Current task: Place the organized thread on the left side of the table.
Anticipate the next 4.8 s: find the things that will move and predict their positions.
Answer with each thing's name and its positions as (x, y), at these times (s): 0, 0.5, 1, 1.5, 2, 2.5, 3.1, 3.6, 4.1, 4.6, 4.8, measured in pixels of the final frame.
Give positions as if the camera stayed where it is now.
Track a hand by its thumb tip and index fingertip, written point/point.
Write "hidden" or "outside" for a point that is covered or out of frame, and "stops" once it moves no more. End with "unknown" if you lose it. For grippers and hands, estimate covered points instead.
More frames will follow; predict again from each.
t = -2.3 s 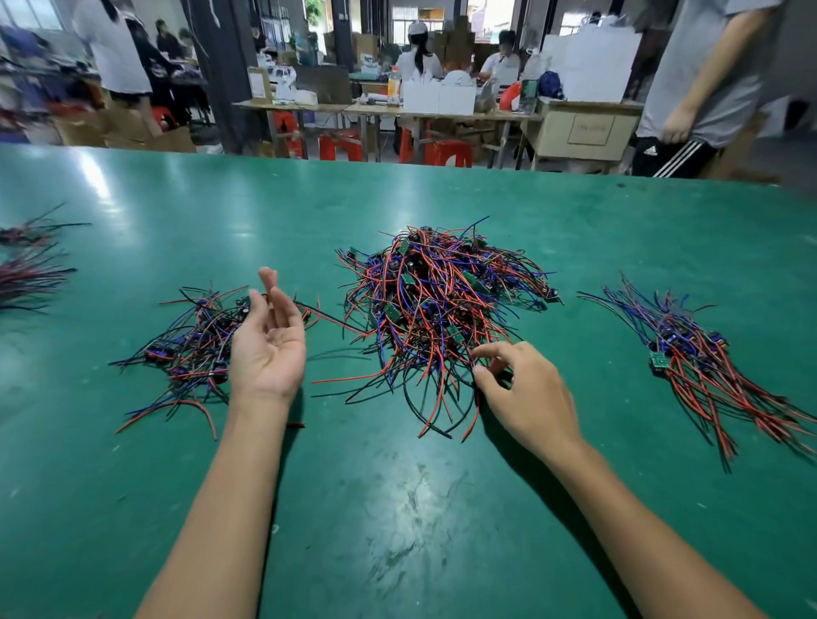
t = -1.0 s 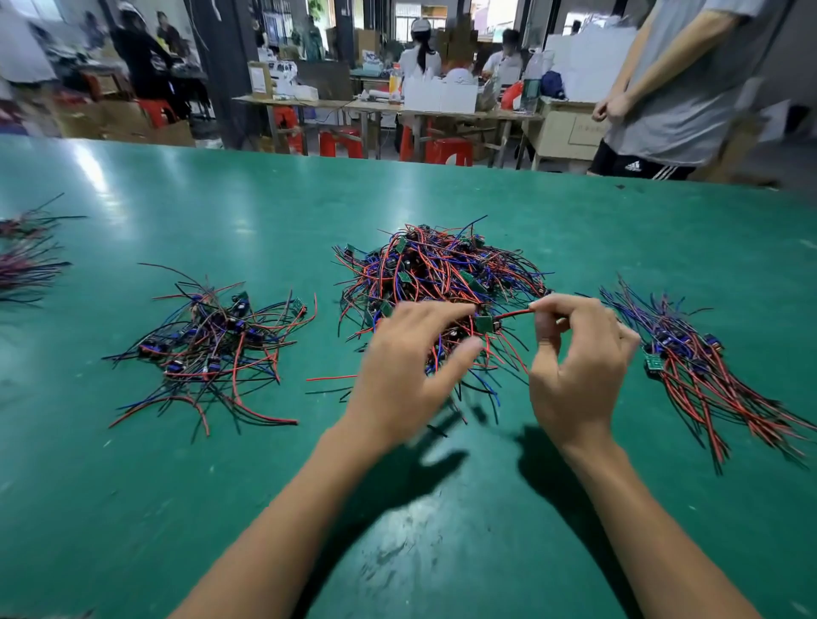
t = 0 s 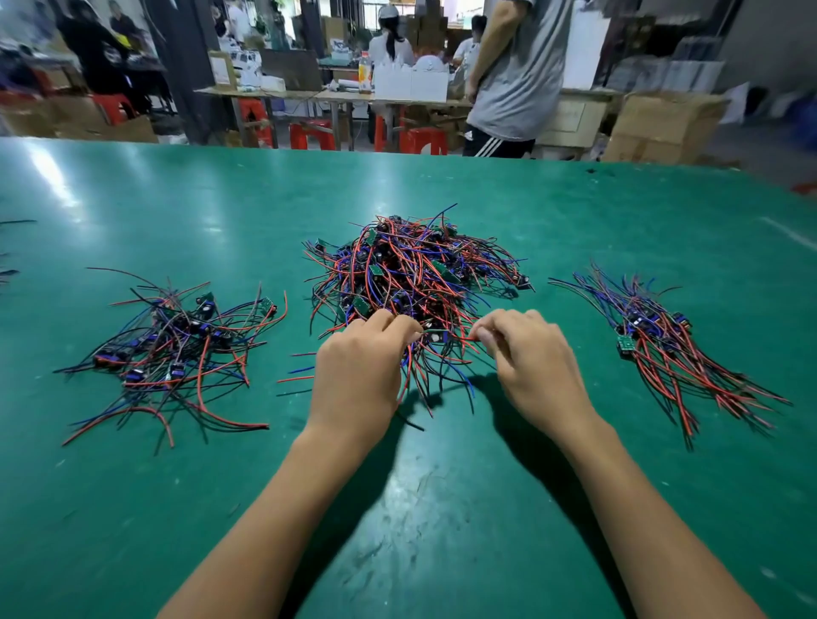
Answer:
small circuit board with colored wires: (437, 336) (430, 342) (430, 328) (415, 311) (447, 339) (447, 344) (443, 358) (430, 361) (436, 369) (448, 392) (447, 399)
left hand: (403, 337)/(411, 336) (411, 320)/(425, 329) (426, 320)/(439, 316) (413, 309)/(429, 306) (454, 369)/(455, 338) (447, 357)/(449, 342) (449, 358)/(455, 360) (439, 343)/(445, 353) (449, 355)/(449, 371) (470, 385)/(459, 401) (468, 393)/(456, 407)
right hand: (482, 328)/(477, 333) (469, 347)/(463, 343) (474, 310)/(521, 265) (469, 306)/(453, 317) (469, 306)/(450, 309) (460, 311)/(464, 304) (444, 325)/(443, 340) (441, 323)/(433, 328) (464, 327)/(435, 328) (524, 322)/(503, 318) (532, 318)/(521, 313)

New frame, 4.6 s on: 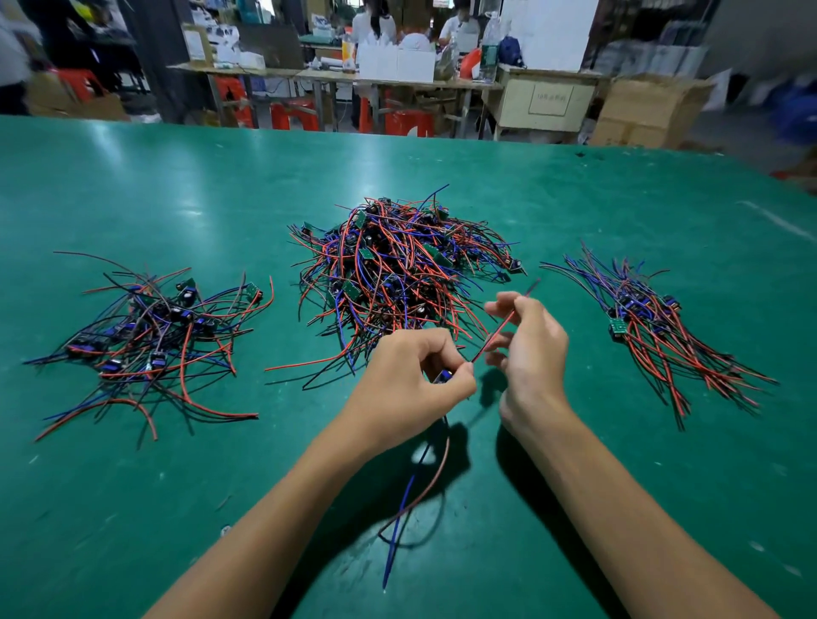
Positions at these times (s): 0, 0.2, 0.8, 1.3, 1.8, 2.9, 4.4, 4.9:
small circuit board with colored wires: (444, 376) (442, 384) (436, 348) (400, 311) (435, 312) (439, 360) (439, 348) (515, 307)
left hand: (467, 370)/(456, 386) (465, 377)/(453, 392) (450, 338)/(454, 339) (394, 284)/(394, 288) (442, 339)/(428, 300) (438, 343)/(460, 345) (433, 329)/(453, 331) (449, 348)/(458, 363)
right hand: (519, 305)/(499, 301) (528, 301)/(517, 296) (483, 291)/(445, 298) (397, 344)/(418, 314) (445, 295)/(440, 315) (440, 319)/(408, 330) (454, 299)/(432, 313) (543, 273)/(520, 279)

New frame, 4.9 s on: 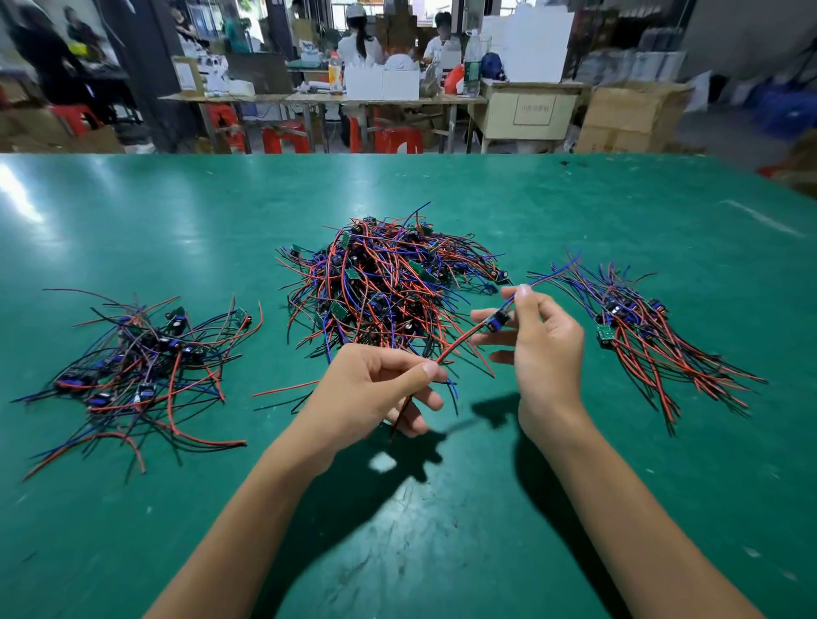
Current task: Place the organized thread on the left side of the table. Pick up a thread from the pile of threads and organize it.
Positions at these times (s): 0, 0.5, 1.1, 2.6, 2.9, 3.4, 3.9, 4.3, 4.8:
small circuit board with colored wires: (497, 322) (627, 300) (543, 313) (440, 336) (442, 332) (612, 291) hidden hidden hidden
left hand: (433, 365)/(443, 380) (413, 360)/(424, 372) (386, 329)/(407, 338) (440, 362)/(436, 359) (440, 358)/(437, 356) (393, 357)/(385, 334) (382, 360)/(391, 344) (386, 347)/(396, 345) (381, 342)/(392, 338)
right hand: (523, 286)/(500, 293) (664, 243)/(643, 239) (556, 293)/(538, 273) (458, 299)/(432, 299) (461, 297)/(431, 296) (603, 257)/(599, 277) (453, 308)/(452, 321) (471, 293)/(463, 279) (446, 271)/(446, 269)

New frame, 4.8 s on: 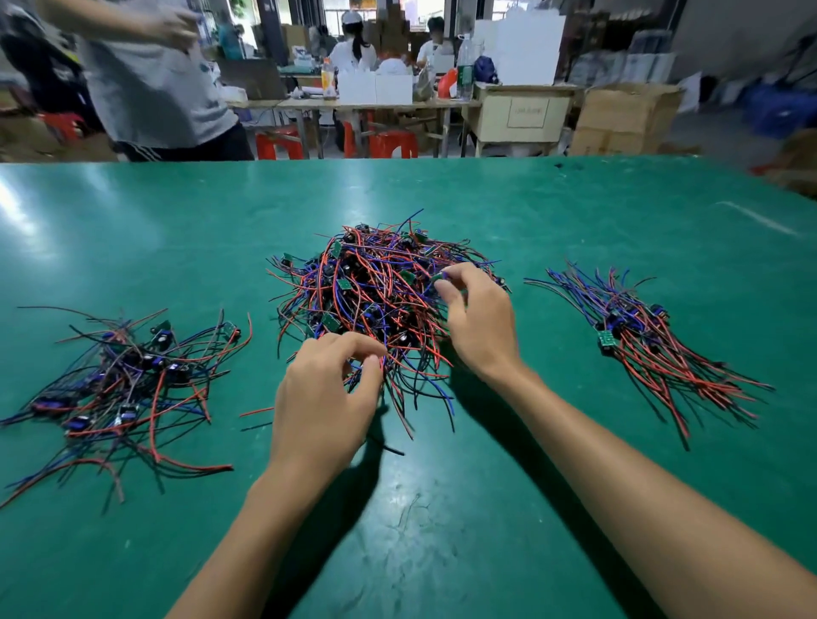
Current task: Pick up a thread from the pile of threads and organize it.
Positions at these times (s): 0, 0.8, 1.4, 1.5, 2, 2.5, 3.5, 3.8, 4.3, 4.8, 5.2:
small circuit board with colored wires: (438, 281) (415, 342) (403, 340) (415, 342) (442, 369) (414, 397) (418, 401) (419, 406) (432, 431) (431, 467) (397, 371)
left hand: (373, 357)/(385, 352) (404, 349)/(406, 334) (384, 341)/(378, 320) (396, 350)/(387, 322) (391, 371)/(412, 337) (430, 388)/(426, 362) (421, 376)/(424, 375) (422, 376)/(430, 376) (437, 401)/(444, 412) (451, 441)/(448, 456) (395, 343)/(410, 338)
right hand: (441, 280)/(441, 277) (445, 337)/(412, 324) (430, 330)/(415, 335) (442, 326)/(423, 332) (446, 333)/(430, 323) (417, 359)/(429, 350) (422, 352)/(423, 342) (421, 352)/(418, 348) (440, 349)/(417, 358) (462, 345)/(465, 348) (429, 344)/(431, 330)

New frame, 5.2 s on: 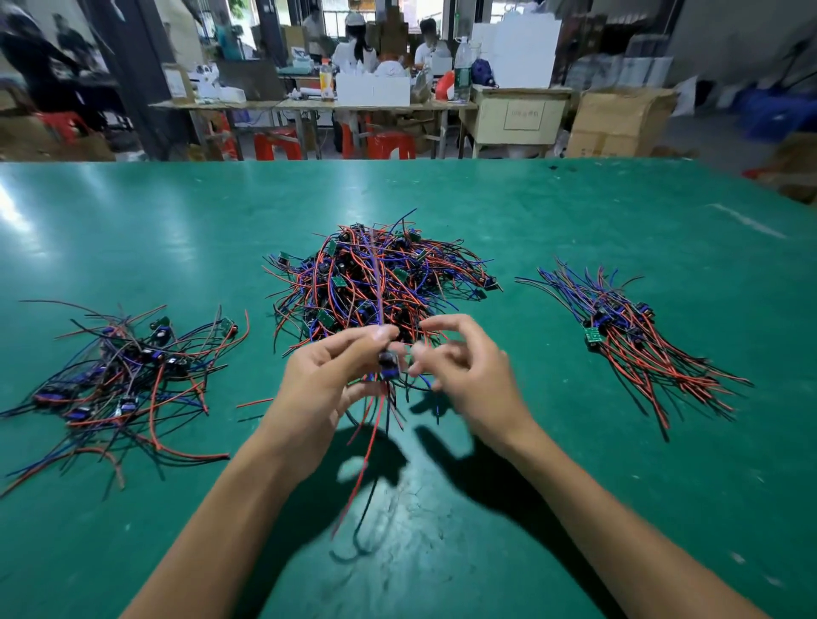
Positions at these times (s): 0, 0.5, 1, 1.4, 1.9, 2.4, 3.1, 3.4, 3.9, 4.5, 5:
small circuit board with colored wires: (388, 362) (381, 342) (432, 324) (414, 371) (409, 382) (401, 393) (420, 444) (413, 418) (423, 355) (456, 338) (459, 329)
left hand: (386, 336)/(400, 332) (364, 321)/(366, 324) (404, 347)/(402, 335) (418, 360)/(418, 336) (406, 362)/(425, 368) (410, 370)/(422, 376) (436, 424)/(439, 439) (440, 396)/(434, 409) (414, 377)/(415, 342) (413, 385)/(408, 339) (409, 366)/(413, 365)
right hand: (420, 338)/(422, 325) (368, 368)/(396, 353) (439, 307)/(430, 326) (415, 338)/(421, 355) (415, 342)/(403, 342) (406, 353)/(377, 359) (469, 336)/(449, 337) (497, 294)/(472, 298) (452, 311)/(432, 324) (479, 298)/(461, 282) (488, 287)/(473, 281)

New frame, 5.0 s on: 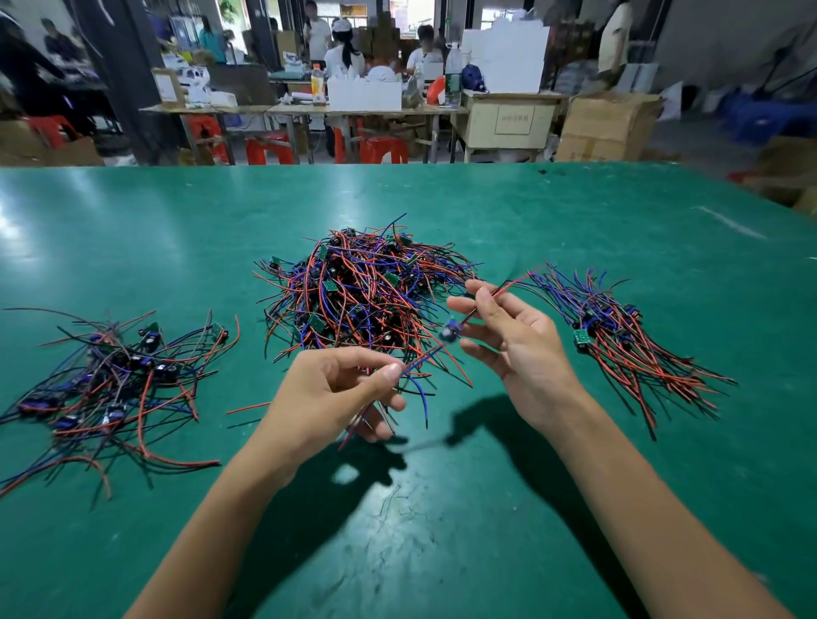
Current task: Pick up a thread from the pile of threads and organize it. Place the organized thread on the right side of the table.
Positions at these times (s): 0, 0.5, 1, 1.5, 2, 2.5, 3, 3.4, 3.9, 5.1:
small circuit board with colored wires: (449, 332) (492, 271) (594, 308) hidden hidden hidden hidden hidden hidden hidden
small circuit board with colored wires: hidden hidden hidden (428, 326) (409, 303) (373, 371) (357, 329) (391, 355) (148, 317) (143, 357)
left hand: (399, 370)/(403, 369) (363, 328)/(383, 331) (375, 340)/(380, 344) (376, 366)/(382, 364) (378, 365)/(384, 347) (396, 367)/(389, 315) (369, 336)/(374, 313) (401, 371)/(401, 334) (156, 311)/(175, 290) (432, 380)/(428, 356)
right hand: (477, 291)/(463, 285) (527, 269)/(519, 275) (568, 309)/(572, 296) (438, 340)/(440, 352) (522, 296)/(510, 308) (450, 357)/(426, 355) (426, 333)/(391, 366) (412, 328)/(408, 344) (419, 345)/(417, 318) (436, 323)/(419, 306)

